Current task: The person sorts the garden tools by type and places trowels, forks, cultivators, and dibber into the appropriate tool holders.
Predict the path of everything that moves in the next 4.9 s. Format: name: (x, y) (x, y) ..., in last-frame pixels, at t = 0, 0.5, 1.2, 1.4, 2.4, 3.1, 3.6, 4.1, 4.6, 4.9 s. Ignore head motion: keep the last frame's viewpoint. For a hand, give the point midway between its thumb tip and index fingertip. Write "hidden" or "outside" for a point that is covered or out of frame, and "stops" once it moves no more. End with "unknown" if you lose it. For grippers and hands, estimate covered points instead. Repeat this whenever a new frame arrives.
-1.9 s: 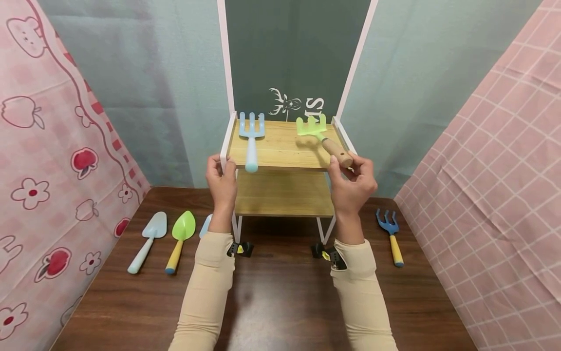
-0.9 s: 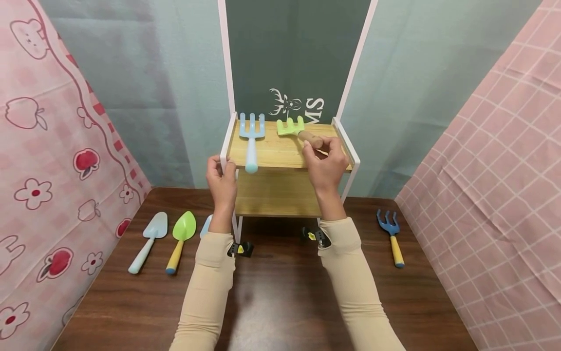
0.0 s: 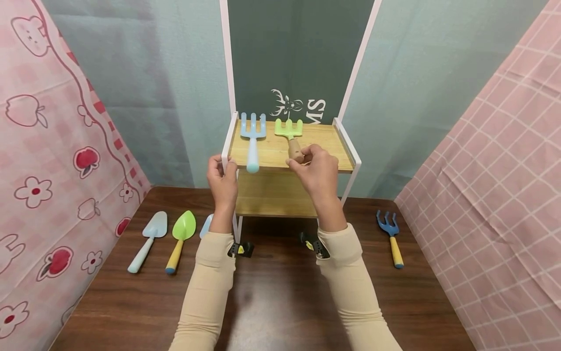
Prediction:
right hand: (300, 156) (296, 162) (297, 162) (297, 162) (304, 197) (336, 225) (356, 241) (370, 251) (382, 255) (387, 257)

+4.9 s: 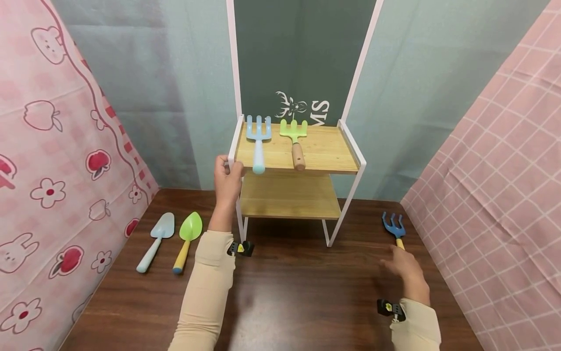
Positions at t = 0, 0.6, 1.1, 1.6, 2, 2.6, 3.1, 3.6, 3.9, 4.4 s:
right hand: (394, 257) (405, 264) (416, 261) (417, 264) (414, 260) (413, 261) (414, 264) (422, 261) stops

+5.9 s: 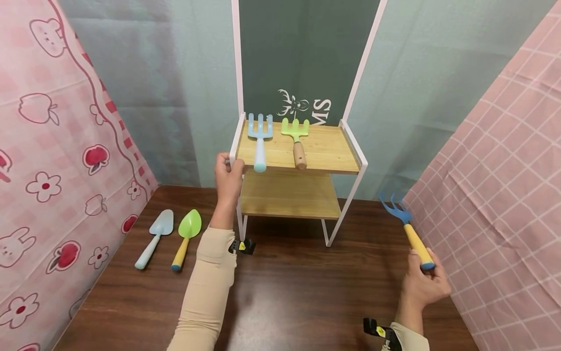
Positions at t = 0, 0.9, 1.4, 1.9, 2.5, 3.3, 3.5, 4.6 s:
dark blue cultivator with yellow handle: (409, 229) (407, 205) (405, 186) (386, 169) (356, 153) (339, 148) (338, 148) (335, 148)
right hand: (433, 253) (435, 231) (432, 214) (412, 194) (378, 172) (357, 159) (354, 161) (364, 178)

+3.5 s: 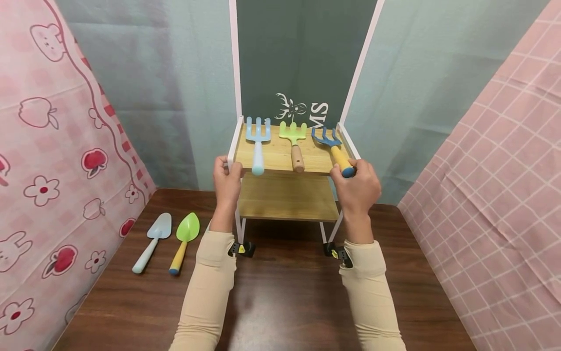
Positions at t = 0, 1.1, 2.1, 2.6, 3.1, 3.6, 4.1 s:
left hand: (241, 163) (241, 163) (241, 163) (240, 162) (241, 162) (232, 177) (232, 196)
right hand: (351, 163) (361, 180) (358, 173) stops

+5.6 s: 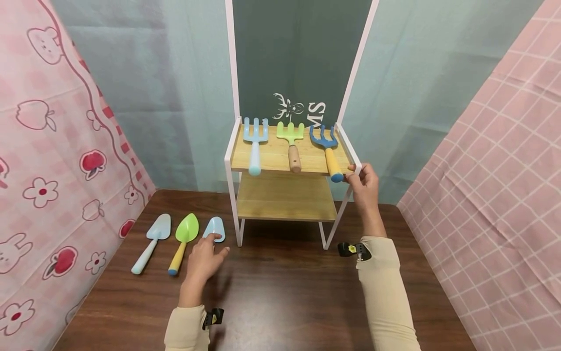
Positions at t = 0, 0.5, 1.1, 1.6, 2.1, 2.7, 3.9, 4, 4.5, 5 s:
left hand: (227, 245) (221, 251) (208, 258) (204, 263) (206, 267) (208, 270) (203, 265) (202, 267) (199, 266) (193, 271)

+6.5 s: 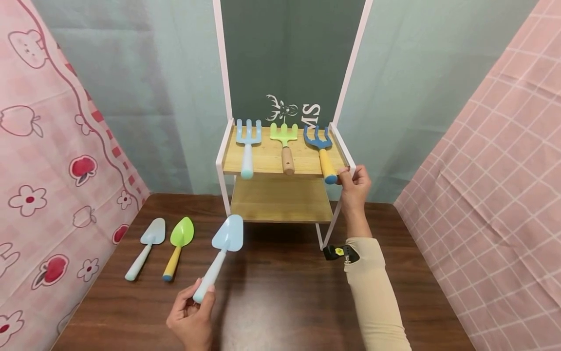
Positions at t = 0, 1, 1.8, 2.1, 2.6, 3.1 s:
light blue trowel with broad blade: (222, 254) (239, 229) (242, 212) (242, 208) (244, 202) (243, 200)
left hand: (208, 288) (231, 256) (240, 237) (241, 231) (246, 223) (244, 220)

